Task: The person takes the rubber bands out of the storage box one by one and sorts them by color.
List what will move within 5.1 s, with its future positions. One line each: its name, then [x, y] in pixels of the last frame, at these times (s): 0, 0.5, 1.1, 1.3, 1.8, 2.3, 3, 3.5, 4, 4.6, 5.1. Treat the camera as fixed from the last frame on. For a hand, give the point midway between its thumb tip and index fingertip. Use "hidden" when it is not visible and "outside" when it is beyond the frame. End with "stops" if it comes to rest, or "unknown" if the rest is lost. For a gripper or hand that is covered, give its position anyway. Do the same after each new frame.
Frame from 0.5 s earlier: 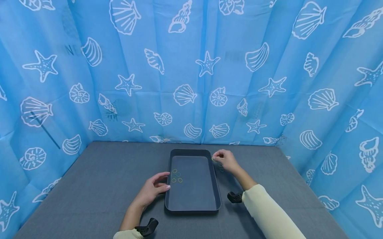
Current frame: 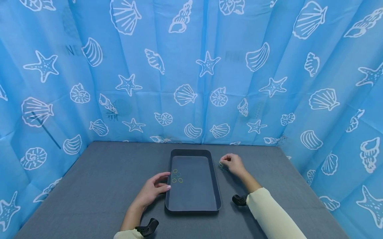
right hand: [225, 161] [228, 164] [230, 165] [229, 164] [230, 163] [228, 157] [214, 151] [203, 155] [190, 162] [181, 168] [182, 171]

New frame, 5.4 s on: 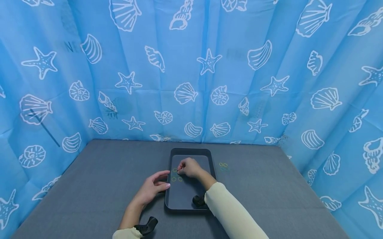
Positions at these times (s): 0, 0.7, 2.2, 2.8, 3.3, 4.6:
green rubber band: [179, 173] [179, 173] [201, 162] [214, 164] [224, 168] [232, 169]
right hand: [182, 172] [182, 173] [206, 160] [219, 163] [229, 167] [237, 169]

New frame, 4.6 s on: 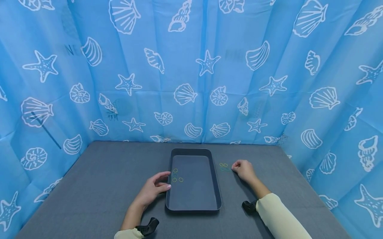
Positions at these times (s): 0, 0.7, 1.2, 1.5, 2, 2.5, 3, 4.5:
right hand: [237, 168] [234, 162] [224, 154] [217, 151] [207, 151] [196, 158] [188, 166] [184, 180]

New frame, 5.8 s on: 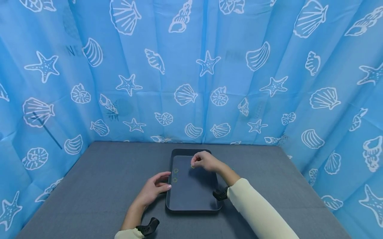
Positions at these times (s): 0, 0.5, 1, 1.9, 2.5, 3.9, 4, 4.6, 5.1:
yellow rubber band: [193, 167] [205, 160] [217, 160] [228, 164] [231, 165] stops
right hand: [196, 165] [208, 159] [221, 157] [232, 162] [235, 164] [234, 161] [233, 160] [225, 155] [215, 154]

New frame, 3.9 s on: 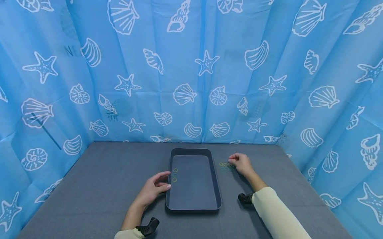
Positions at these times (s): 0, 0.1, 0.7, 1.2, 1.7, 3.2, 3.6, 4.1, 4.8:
right hand: [233, 160] [233, 159] [224, 154] [214, 154] [206, 155] [184, 165] [180, 167] stops

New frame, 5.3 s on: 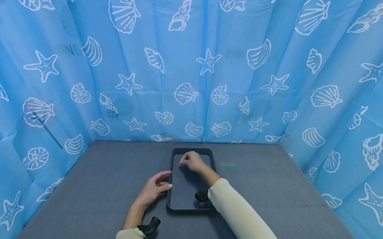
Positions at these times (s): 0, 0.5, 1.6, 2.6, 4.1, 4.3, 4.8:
yellow rubber band: [180, 165] [192, 157] [222, 159] [236, 164] hidden hidden [236, 164]
right hand: [185, 163] [197, 156] [227, 157] [240, 164] [226, 155] [221, 154] [207, 156]

